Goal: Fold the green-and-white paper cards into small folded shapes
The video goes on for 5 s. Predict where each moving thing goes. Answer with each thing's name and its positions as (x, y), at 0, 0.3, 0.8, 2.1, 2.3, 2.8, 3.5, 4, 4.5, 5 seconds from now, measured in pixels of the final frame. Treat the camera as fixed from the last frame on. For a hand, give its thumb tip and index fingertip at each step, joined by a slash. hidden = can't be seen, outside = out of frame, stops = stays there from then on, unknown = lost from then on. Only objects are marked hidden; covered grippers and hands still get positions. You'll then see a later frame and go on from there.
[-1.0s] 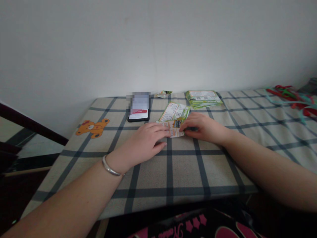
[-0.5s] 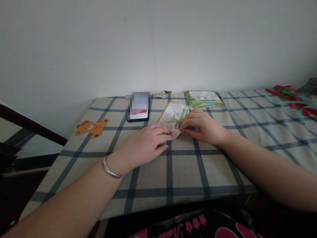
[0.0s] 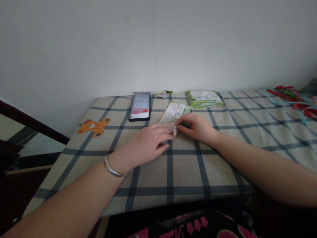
right hand: (178, 127)/(176, 128) (177, 127)/(175, 125) (179, 128)/(178, 129) (179, 131)/(173, 131) (179, 131)/(173, 131) (179, 131)/(173, 130) (181, 136)/(178, 137) (182, 137)/(177, 137) (182, 137)/(175, 137) (186, 131)/(180, 132)

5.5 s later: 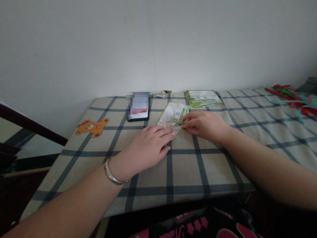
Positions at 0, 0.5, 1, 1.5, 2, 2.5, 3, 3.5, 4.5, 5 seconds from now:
green-and-white folded paper card: (173, 129) (173, 129) (172, 129) (172, 129) (172, 129) (173, 129) (173, 130) (174, 132) (172, 136) (172, 138)
left hand: (170, 146)/(175, 137) (167, 145)/(175, 138) (165, 142)/(170, 136) (159, 137)/(159, 128) (163, 138)/(165, 126) (168, 145)/(175, 138) (164, 138)/(167, 136) (164, 137)/(168, 132) (167, 140)/(171, 136) (168, 143)/(175, 135)
right hand: (188, 128)/(183, 128) (188, 127)/(185, 129) (189, 128)/(186, 130) (188, 128)/(186, 130) (185, 129)/(183, 127) (184, 131)/(177, 122) (185, 128)/(178, 121) (184, 130)/(179, 127) (180, 137)/(176, 136) (179, 141)/(179, 139)

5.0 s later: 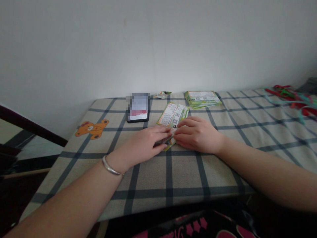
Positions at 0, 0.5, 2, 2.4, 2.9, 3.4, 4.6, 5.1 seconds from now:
left hand: (167, 144)/(174, 136) (165, 140)/(166, 139) (166, 139)/(168, 139) (167, 137)/(167, 138) (166, 136)/(165, 139) (165, 137)/(166, 138) (163, 139)/(167, 138) (163, 139)/(167, 139)
right hand: (177, 141)/(178, 140) (174, 140)/(178, 140) (177, 137)/(176, 139) (177, 135)/(176, 137) (173, 135)/(174, 135) (173, 135)/(175, 135) (185, 134)/(183, 134) (185, 133)/(183, 135)

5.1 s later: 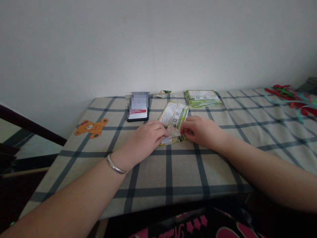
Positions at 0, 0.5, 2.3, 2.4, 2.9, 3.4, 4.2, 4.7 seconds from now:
left hand: (163, 138)/(168, 138) (163, 138)/(167, 138) (156, 138)/(162, 144) (156, 139)/(162, 144) (154, 139)/(160, 145) (159, 139)/(158, 143) (162, 137)/(167, 120) (162, 134)/(166, 121)
right hand: (186, 132)/(183, 134) (178, 138)/(172, 140) unknown

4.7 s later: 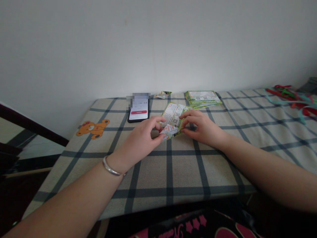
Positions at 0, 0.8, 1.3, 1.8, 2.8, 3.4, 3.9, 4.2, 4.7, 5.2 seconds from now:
green-and-white folded paper card: (170, 132) (173, 128) (171, 131) (172, 140) (170, 136) stops
left hand: (162, 135)/(165, 122) (163, 132)/(165, 131) (157, 130)/(160, 133) (159, 132)/(160, 136) (165, 138)/(169, 137) (168, 144)/(167, 139) (168, 142)/(166, 142) (168, 138)/(166, 140) (168, 138)/(167, 138) (167, 136)/(166, 137)
right hand: (183, 130)/(183, 130) (185, 127)/(183, 130) (183, 132)/(177, 126) (181, 136)/(175, 134) (180, 141)/(177, 141) (179, 139)/(180, 141) (180, 139)/(180, 140) (178, 138)/(178, 138) (176, 135)/(177, 136) (175, 135)/(176, 135)

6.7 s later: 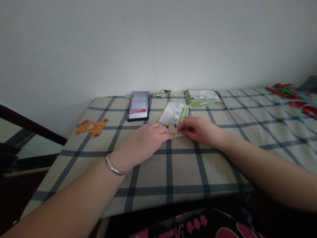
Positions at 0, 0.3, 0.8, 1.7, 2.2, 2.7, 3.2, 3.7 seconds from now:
left hand: (165, 139)/(170, 138) (165, 139)/(173, 138) (165, 139)/(171, 139) (165, 140)/(174, 138) (164, 140)/(174, 138) (167, 139)/(174, 138) (166, 139)/(169, 138) (161, 140)/(164, 142)
right hand: (183, 132)/(180, 133) (186, 132)/(180, 135) (183, 138)/(174, 140) (191, 134)/(185, 139) (195, 132)/(188, 139) (184, 138)/(177, 139) stops

